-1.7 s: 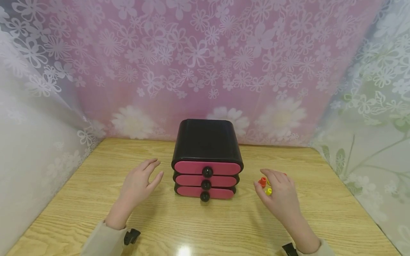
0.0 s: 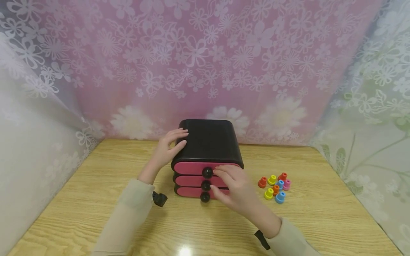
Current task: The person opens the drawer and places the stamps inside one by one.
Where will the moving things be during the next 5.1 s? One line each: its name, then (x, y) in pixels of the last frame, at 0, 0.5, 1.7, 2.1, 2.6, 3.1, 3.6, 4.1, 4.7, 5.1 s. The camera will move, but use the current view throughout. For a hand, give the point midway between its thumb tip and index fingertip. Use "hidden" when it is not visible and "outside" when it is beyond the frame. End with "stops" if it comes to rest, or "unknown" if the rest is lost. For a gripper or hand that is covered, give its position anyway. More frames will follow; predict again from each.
pink drawer with black knob: (207, 169) (207, 169) (203, 168) (203, 170) (205, 173) (206, 178) (207, 180) (207, 182) stops
right hand: (217, 178) (211, 178) (210, 174) (210, 176) (211, 184) (210, 193) (210, 200) (210, 205) (211, 209) (211, 210)

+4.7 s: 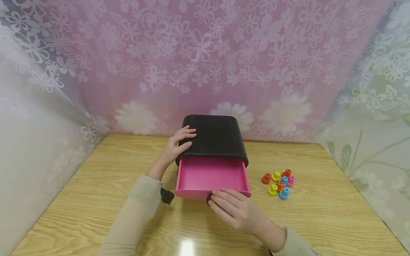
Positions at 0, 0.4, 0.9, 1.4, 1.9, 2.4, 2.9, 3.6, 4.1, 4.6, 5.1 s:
right hand: (216, 206) (217, 206) (231, 197) (253, 184) (279, 175) (293, 172) (291, 179) (289, 188) (288, 191) stops

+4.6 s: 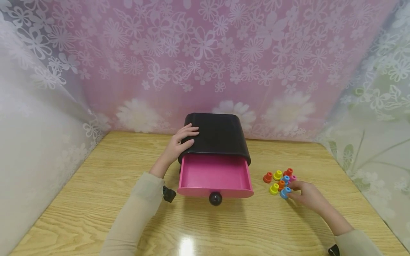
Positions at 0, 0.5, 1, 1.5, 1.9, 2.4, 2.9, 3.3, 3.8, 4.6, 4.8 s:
blue stamp: (286, 193) (286, 192) (285, 184) (278, 179) (273, 177) (268, 174) (258, 170) (246, 169) (231, 169) (212, 170) (208, 171)
right hand: (290, 192) (290, 191) (290, 183) (284, 180) (279, 177) (274, 175) (263, 171) (252, 170) (235, 170) (217, 171) (212, 172)

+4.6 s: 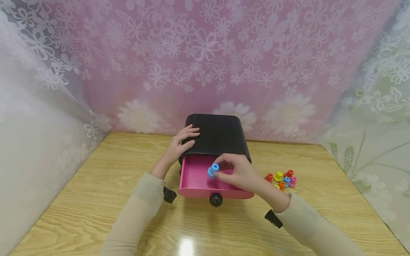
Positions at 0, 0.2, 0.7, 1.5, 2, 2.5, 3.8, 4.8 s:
blue stamp: (213, 171) (208, 171) (200, 176) (200, 178) stops
right hand: (217, 171) (212, 173) (204, 178) (204, 179) (206, 178) (219, 171) (279, 169) (303, 167)

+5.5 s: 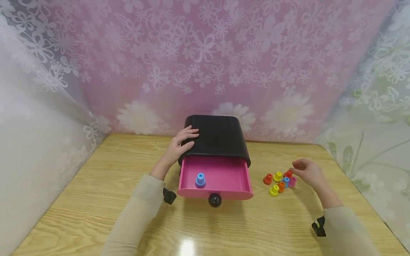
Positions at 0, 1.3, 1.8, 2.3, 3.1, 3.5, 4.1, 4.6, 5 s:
red stamp: (288, 174) (291, 170) (287, 165) (271, 168) (238, 174) (230, 176) (228, 179) stops
right hand: (295, 166) (295, 169) (291, 164) (276, 169) (243, 174) (235, 176) (233, 178) stops

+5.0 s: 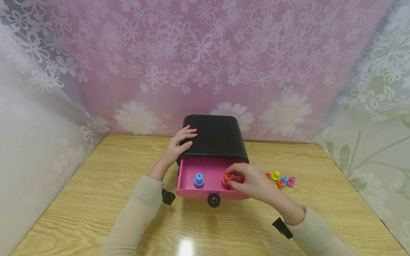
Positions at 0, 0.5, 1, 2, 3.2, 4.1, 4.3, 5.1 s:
pink drawer with black knob: (213, 180) (213, 180) (213, 180) (213, 180) (213, 180) (213, 179) (213, 178) (213, 171)
right hand: (231, 181) (231, 181) (231, 181) (227, 196) (219, 208) (217, 205) (217, 204) (217, 187)

